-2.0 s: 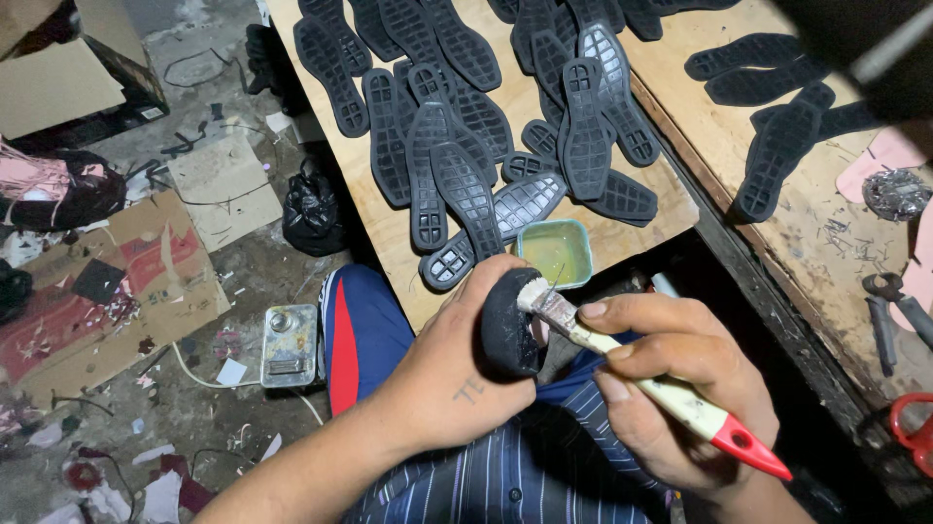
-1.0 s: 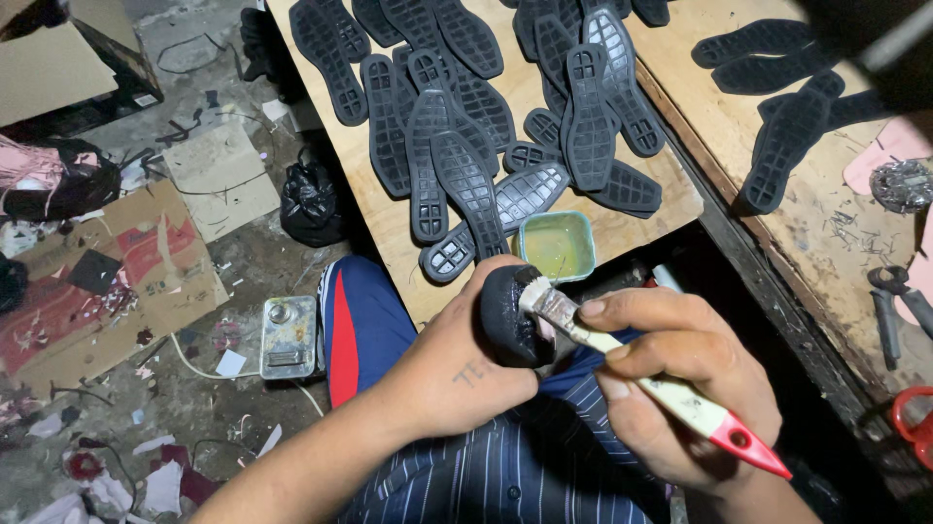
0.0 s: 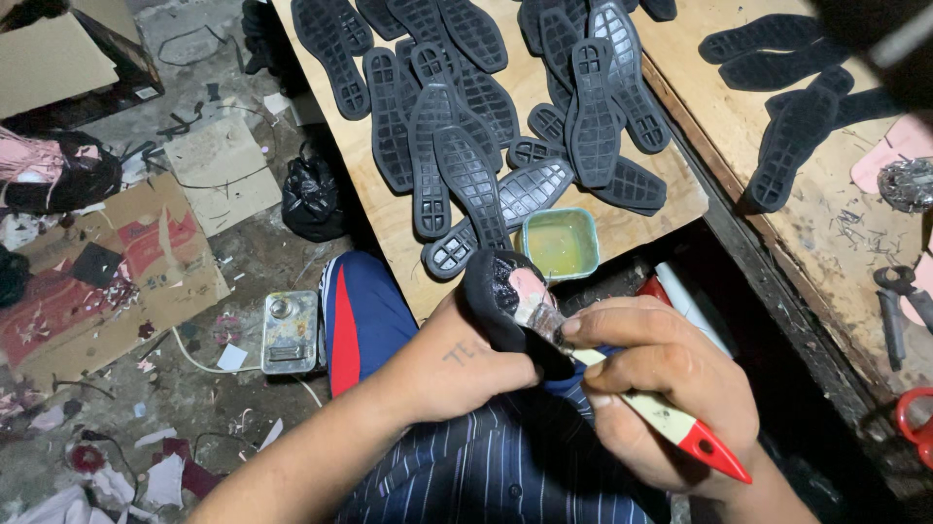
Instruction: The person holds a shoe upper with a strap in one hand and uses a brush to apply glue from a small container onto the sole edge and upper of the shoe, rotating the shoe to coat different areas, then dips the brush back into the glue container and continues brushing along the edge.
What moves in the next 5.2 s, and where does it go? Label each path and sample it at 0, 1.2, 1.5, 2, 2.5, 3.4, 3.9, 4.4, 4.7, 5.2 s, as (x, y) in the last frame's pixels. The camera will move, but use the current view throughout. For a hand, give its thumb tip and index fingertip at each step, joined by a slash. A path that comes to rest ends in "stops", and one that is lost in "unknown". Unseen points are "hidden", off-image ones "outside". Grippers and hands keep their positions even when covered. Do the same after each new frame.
black shoe with brown strap: (509, 303) (389, 309) (399, 281) (460, 305) (479, 300) stops
glue brush with cream and red handle: (628, 389) (584, 240) (616, 244) (677, 266) (639, 303) (672, 301) (644, 304) (657, 296) (646, 301) (632, 300)
left hand: (541, 373)/(551, 331) (334, 246)/(405, 244) (345, 249)/(406, 248) (448, 307)/(475, 251) (471, 323)/(489, 245) (476, 337)/(488, 252) stops
right hand: (594, 388)/(605, 375) (568, 248)/(579, 236) (606, 246)/(610, 236) (686, 271)/(678, 255) (627, 304)/(640, 281) (646, 304)/(671, 283) (615, 307)/(639, 288) (628, 293)/(657, 274) (614, 300)/(645, 280) (600, 303)/(630, 283)

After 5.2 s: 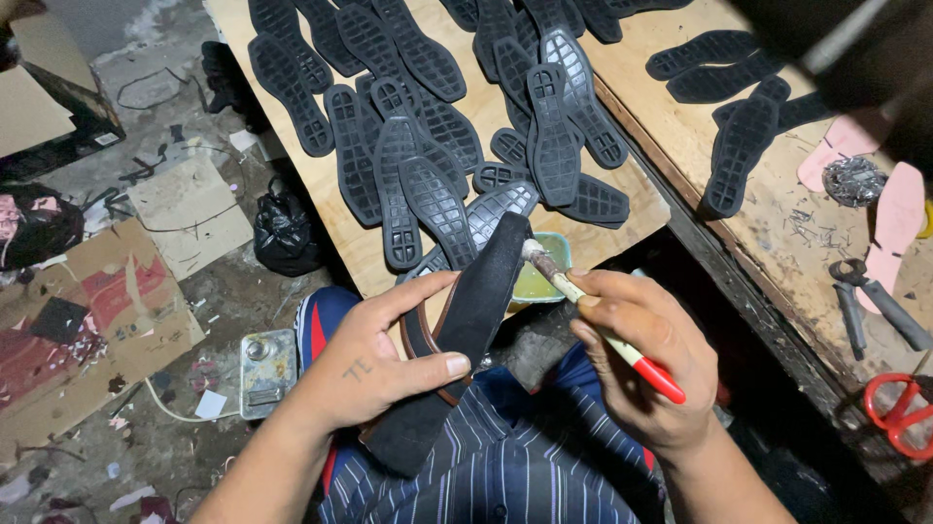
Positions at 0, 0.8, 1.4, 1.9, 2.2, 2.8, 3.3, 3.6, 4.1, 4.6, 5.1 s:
black shoe with brown strap: (461, 332) (450, 345) (458, 343) (455, 339) (455, 338) (455, 340) (456, 335) (455, 335) (451, 333) (438, 329) (405, 334)
glue brush with cream and red handle: (601, 320) (596, 336) (621, 318) (603, 331) (594, 343) (608, 322) (593, 332) (586, 339) (574, 350) (566, 353) (554, 265)
left hand: (458, 367)/(466, 283) (450, 355)/(467, 290) (461, 365)/(469, 283) (461, 364)/(465, 284) (460, 358)/(467, 284) (462, 354)/(474, 284) (462, 346)/(478, 280) (462, 341)/(476, 281) (458, 331)/(473, 276) (430, 307)/(446, 279) (347, 316)/(407, 300)
right hand: (571, 324)/(597, 304) (566, 340)/(575, 313) (587, 308)/(604, 287) (568, 319)/(583, 299) (558, 335)/(575, 313) (573, 316)/(586, 295) (559, 327)/(571, 306) (550, 334)/(561, 312) (540, 347)/(547, 324) (544, 360)/(543, 342) (538, 272)/(548, 257)

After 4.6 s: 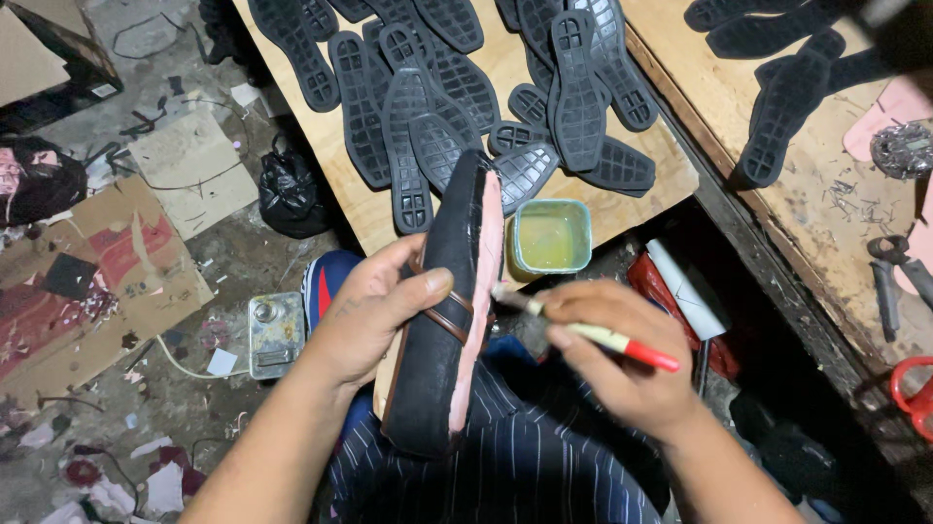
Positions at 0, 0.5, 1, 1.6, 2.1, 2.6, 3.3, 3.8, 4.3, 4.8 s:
black shoe with brown strap: (449, 298) (415, 302) (442, 306) (483, 308) (483, 305) (481, 300) (481, 293) stops
glue brush with cream and red handle: (583, 327) (569, 234) (621, 267) (649, 288) (642, 303) (633, 317) (639, 320) (627, 328) (620, 339) (649, 291)
left hand: (441, 276)/(458, 246) (355, 283)/(417, 267) (414, 290)/(439, 264) (471, 309)/(471, 253) (480, 314)/(478, 251) (478, 311)/(473, 249) (477, 310)/(467, 242) (477, 309)/(461, 239) (472, 299)/(456, 230) (464, 302)/(462, 239)
right hand: (560, 334)/(560, 316) (553, 240)/(563, 225) (619, 253)/(615, 246) (621, 295)/(639, 274) (616, 310)/(633, 287) (607, 325)/(620, 301) (611, 326)/(629, 305) (600, 331)/(613, 311) (597, 344)/(607, 325) (619, 301)/(631, 284)

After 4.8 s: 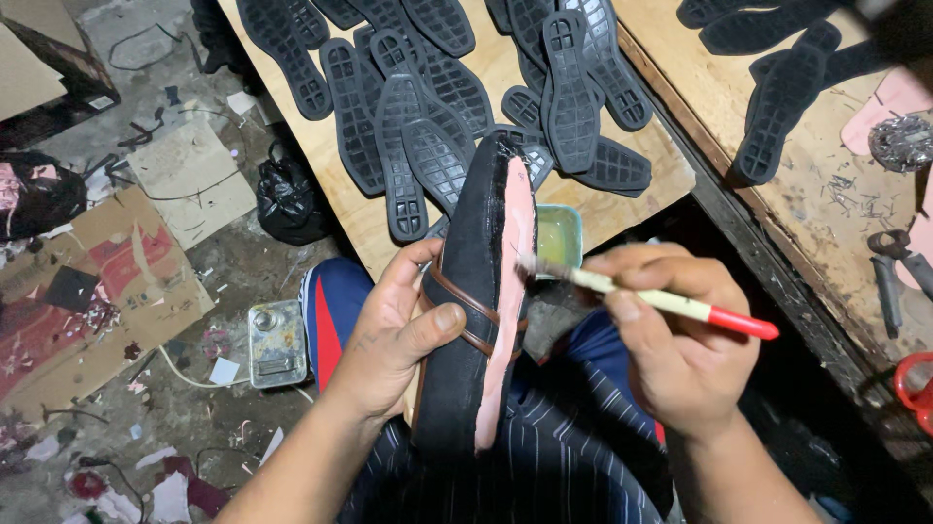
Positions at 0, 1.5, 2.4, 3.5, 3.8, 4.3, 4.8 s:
black shoe with brown strap: (477, 294) (477, 291) (457, 284) (439, 288) (451, 295) (450, 301) (461, 286)
glue brush with cream and red handle: (644, 295) (627, 316) (595, 340) (636, 289) (568, 284) (721, 248) (621, 326)
left hand: (459, 311)/(456, 246) (455, 317)/(459, 241) (459, 316)/(421, 238) (421, 301)/(417, 242) (439, 311)/(433, 243) (429, 285)/(456, 258) (443, 306)/(436, 242)
right hand: (615, 306)/(626, 289) (618, 330)/(629, 304) (591, 340)/(593, 325) (641, 290)/(638, 278) (568, 282)/(566, 272) (761, 262)/(739, 249) (605, 337)/(617, 312)

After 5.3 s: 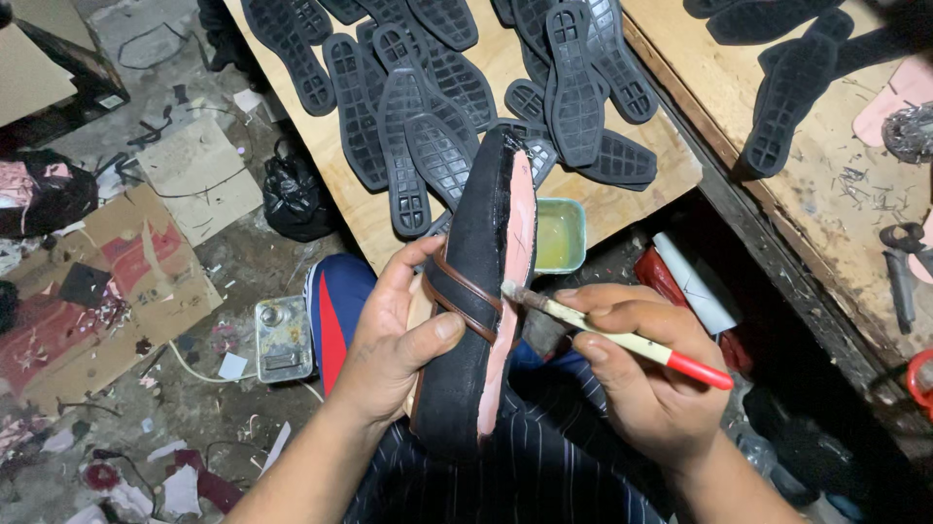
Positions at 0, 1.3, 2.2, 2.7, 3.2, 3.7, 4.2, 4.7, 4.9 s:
black shoe with brown strap: (474, 288) (474, 289) (472, 283) (471, 278) (470, 280) (470, 285) (419, 277) (427, 261) (445, 265)
glue brush with cream and red handle: (614, 336) (606, 351) (610, 349) (600, 378) (618, 356) (619, 336) (581, 232) (611, 256) (627, 272)
left hand: (453, 316)/(450, 242) (459, 306)/(450, 248) (463, 297)/(450, 247) (464, 293)/(438, 243) (471, 302)/(443, 242) (458, 303)/(440, 259) (370, 293)/(412, 271) (378, 319)/(412, 255) (399, 306)/(424, 246)
right hand: (588, 342)/(607, 320) (580, 360)/(594, 338) (576, 360)/(595, 336) (562, 378)/(578, 361) (586, 364)/(601, 343) (589, 329)/(613, 315) (563, 233)/(576, 223) (605, 258)/(606, 251) (644, 258)/(633, 253)

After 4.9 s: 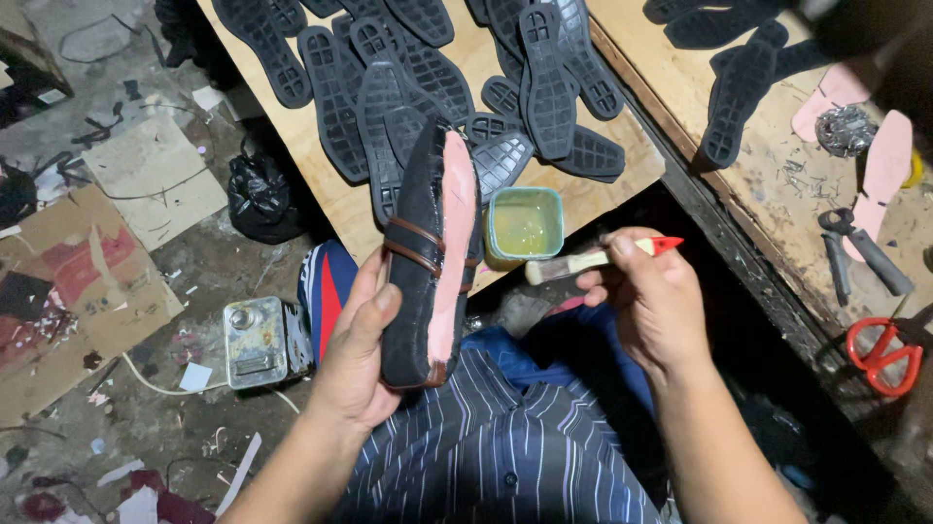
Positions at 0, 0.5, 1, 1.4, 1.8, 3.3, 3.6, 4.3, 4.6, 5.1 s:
black shoe with brown strap: (432, 252) (482, 222) (490, 222) (489, 219) (483, 206) (488, 220) (498, 225) (487, 213) (500, 227) (489, 224)
glue brush with cream and red handle: (602, 258) (606, 319) (637, 291) (625, 310) (614, 321) (620, 357) (625, 329) (609, 379) (619, 335) (607, 353)
left hand: (389, 290)/(408, 235) (466, 274)/(443, 206) (473, 281)/(447, 203) (479, 278)/(446, 201) (481, 281)/(432, 193) (469, 261)/(450, 201) (480, 269)/(460, 203) (469, 244)/(456, 200) (482, 248)/(470, 206) (474, 242)/(458, 205)
right hand: (618, 244)/(607, 240) (587, 319)/(596, 298) (612, 302)/(621, 280) (597, 316)/(616, 293) (581, 316)/(603, 295) (572, 352)/(588, 327) (579, 316)/(600, 295) (566, 365)/(581, 342) (571, 327)/(589, 307) (563, 344)/(577, 324)

